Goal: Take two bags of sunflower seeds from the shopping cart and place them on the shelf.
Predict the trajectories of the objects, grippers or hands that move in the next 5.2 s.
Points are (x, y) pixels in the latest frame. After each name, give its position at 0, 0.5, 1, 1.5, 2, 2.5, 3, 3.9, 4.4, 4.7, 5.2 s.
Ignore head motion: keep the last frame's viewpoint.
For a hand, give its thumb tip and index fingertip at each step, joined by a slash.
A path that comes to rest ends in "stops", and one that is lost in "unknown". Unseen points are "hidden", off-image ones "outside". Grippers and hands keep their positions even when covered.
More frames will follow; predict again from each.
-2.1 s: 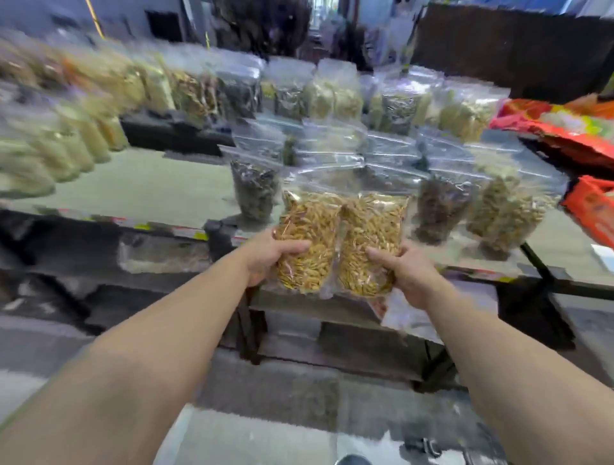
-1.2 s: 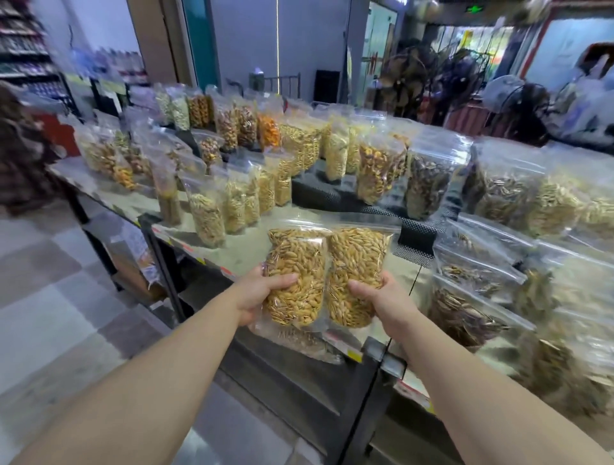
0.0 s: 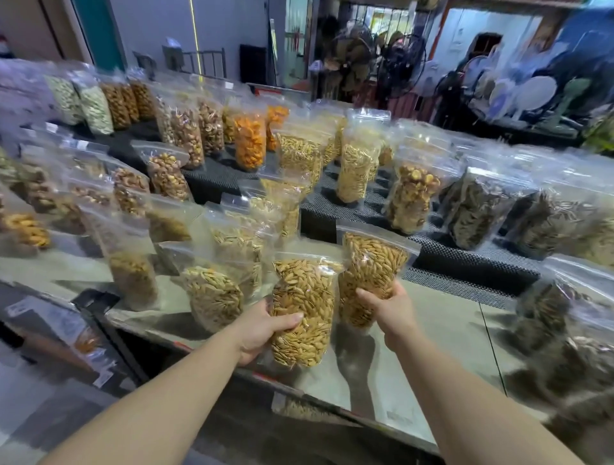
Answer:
clear bag of sunflower seeds: (370, 275) (357, 234) (340, 223) (339, 221) (338, 224) (338, 213) (338, 213) (338, 213) (338, 213) (338, 213) hidden
clear bag of sunflower seeds: (303, 309) (312, 290) (311, 283) (313, 284) (311, 287) (328, 279) (325, 250) (328, 247) (325, 248) (325, 248) hidden
left hand: (305, 321)/(296, 305) (317, 299)/(305, 286) (316, 292)/(300, 280) (320, 292)/(304, 280) (319, 296)/(304, 284) (331, 289)/(314, 278) (312, 271)/(304, 255) (317, 289)/(298, 271) (317, 299)/(300, 273) (349, 330)/(335, 302) outside
right hand: (354, 290)/(367, 275) (348, 253)/(355, 242) (333, 244)/(341, 236) (331, 249)/(336, 238) (328, 250)/(342, 235) (330, 310)/(329, 287) (325, 272)/(332, 252) (331, 240)/(340, 239) (341, 245)/(357, 240) (377, 304)/(401, 291) outside

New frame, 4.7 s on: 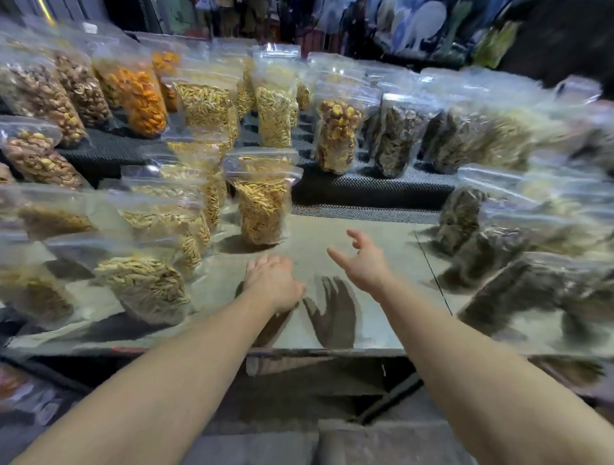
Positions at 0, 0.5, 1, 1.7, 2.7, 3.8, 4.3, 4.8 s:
left hand: (306, 279)/(287, 257) outside/(579, 367) outside outside outside outside outside outside
right hand: (327, 248)/(347, 230) outside outside outside outside outside outside outside

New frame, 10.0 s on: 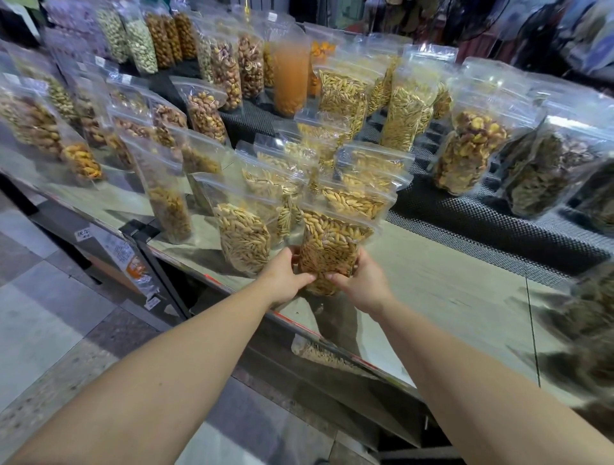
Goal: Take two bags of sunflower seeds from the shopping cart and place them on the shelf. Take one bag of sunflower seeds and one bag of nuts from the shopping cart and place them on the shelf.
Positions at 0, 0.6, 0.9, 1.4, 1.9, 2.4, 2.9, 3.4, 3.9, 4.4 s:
left hand: (314, 273)/(298, 253) (306, 289)/(288, 267) (300, 303)/(287, 285) (326, 339)/(308, 309) outside unknown
right hand: (326, 275)/(338, 248) (323, 274)/(340, 247) (325, 277)/(346, 247) (362, 318)/(394, 288) outside unknown

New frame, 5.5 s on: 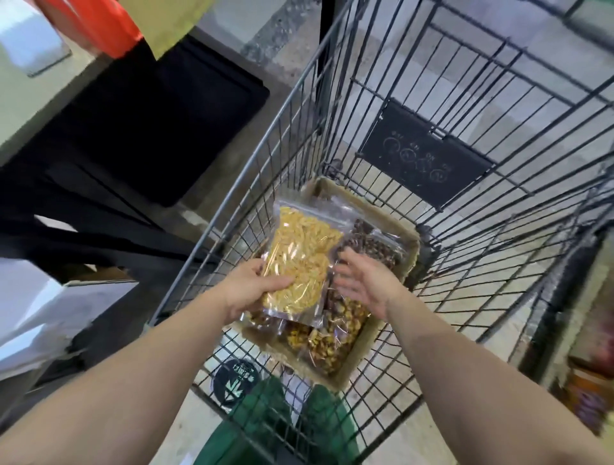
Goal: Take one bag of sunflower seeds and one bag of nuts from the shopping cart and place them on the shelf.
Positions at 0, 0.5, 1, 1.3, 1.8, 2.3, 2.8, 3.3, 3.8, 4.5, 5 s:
clear bag of sunflower seeds: (299, 259) (276, 273) (271, 278) (280, 278) (118, 364) hidden hidden hidden hidden hidden hidden
clear bag of brown nuts: (338, 331) (332, 319) (324, 316) (340, 312) (218, 412) hidden hidden hidden hidden hidden hidden
left hand: (301, 284)/(279, 264) (277, 293)/(253, 278) (268, 299)/(241, 279) (267, 313)/(254, 272) outside/(88, 380) unknown
right hand: (339, 253)/(333, 259) (326, 321)/(355, 322) (292, 316)/(322, 312) (311, 313)/(333, 304) outside/(221, 365) unknown

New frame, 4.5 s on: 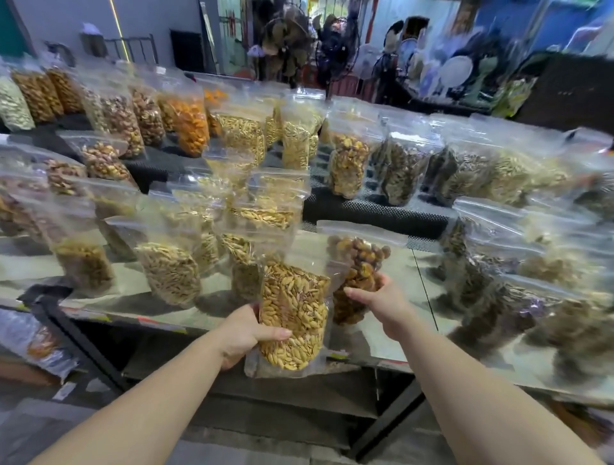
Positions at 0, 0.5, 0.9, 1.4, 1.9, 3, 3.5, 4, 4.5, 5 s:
clear bag of sunflower seeds: (294, 313) (313, 297) (316, 298) (306, 306) (275, 319) (240, 286) (246, 285) (248, 281) (248, 281) (243, 281)
clear bag of brown nuts: (356, 273) (350, 217) (344, 215) (339, 212) stops
left hand: (295, 339)/(286, 311) (320, 319)/(303, 302) (324, 317)/(303, 301) (314, 329)/(294, 311) (281, 342)/(270, 321) (239, 310)/(231, 290) (240, 309)/(228, 284) (246, 306)/(235, 287) (243, 308)/(225, 286) (261, 325)/(246, 306)
right hand: (342, 292)/(356, 276) (344, 237)/(352, 226) (340, 229)/(348, 218) (335, 231)/(348, 214) (336, 246)/(349, 239) (274, 276)/(276, 262) (271, 275)/(274, 263) (261, 313)/(266, 283) (255, 311)/(268, 287) (292, 324)/(314, 295)

